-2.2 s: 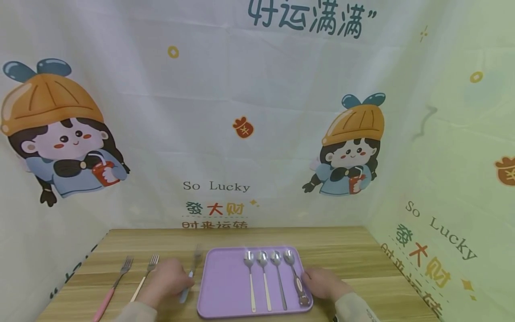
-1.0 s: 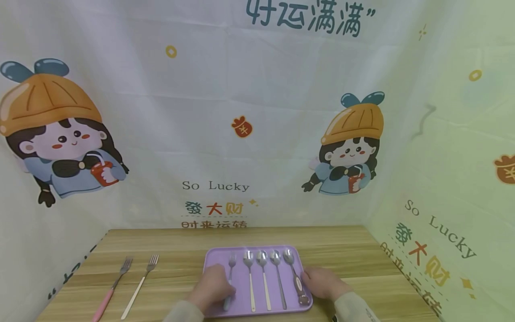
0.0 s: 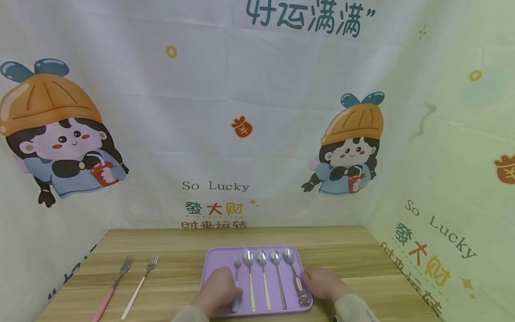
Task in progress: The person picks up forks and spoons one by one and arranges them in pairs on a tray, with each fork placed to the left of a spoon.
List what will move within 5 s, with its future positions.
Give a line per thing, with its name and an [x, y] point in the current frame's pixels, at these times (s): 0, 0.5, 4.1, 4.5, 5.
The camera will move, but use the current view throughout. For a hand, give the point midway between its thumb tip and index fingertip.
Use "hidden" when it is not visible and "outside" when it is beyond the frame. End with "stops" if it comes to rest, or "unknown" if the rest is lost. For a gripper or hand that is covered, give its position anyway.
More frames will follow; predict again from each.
fork with cream handle: [142, 284] [142, 284] hidden [171, 273] [201, 272]

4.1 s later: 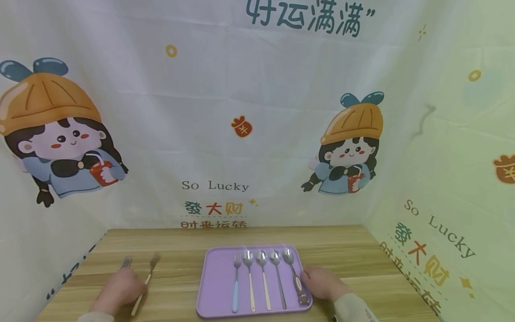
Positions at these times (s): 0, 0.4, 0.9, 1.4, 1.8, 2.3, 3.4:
fork with cream handle: hidden [171, 273] [201, 272] [216, 280] [220, 282] [223, 283] [225, 283]

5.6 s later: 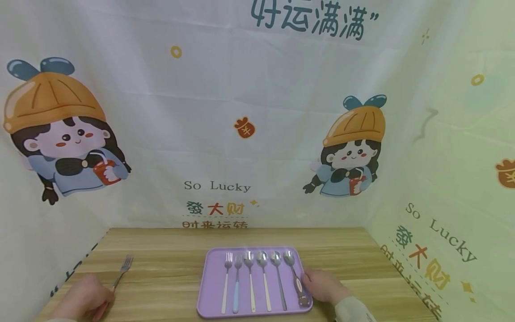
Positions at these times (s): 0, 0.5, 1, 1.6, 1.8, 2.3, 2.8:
fork with pink handle: hidden hidden [120, 286] [150, 281] [164, 278] [191, 278] [205, 280]

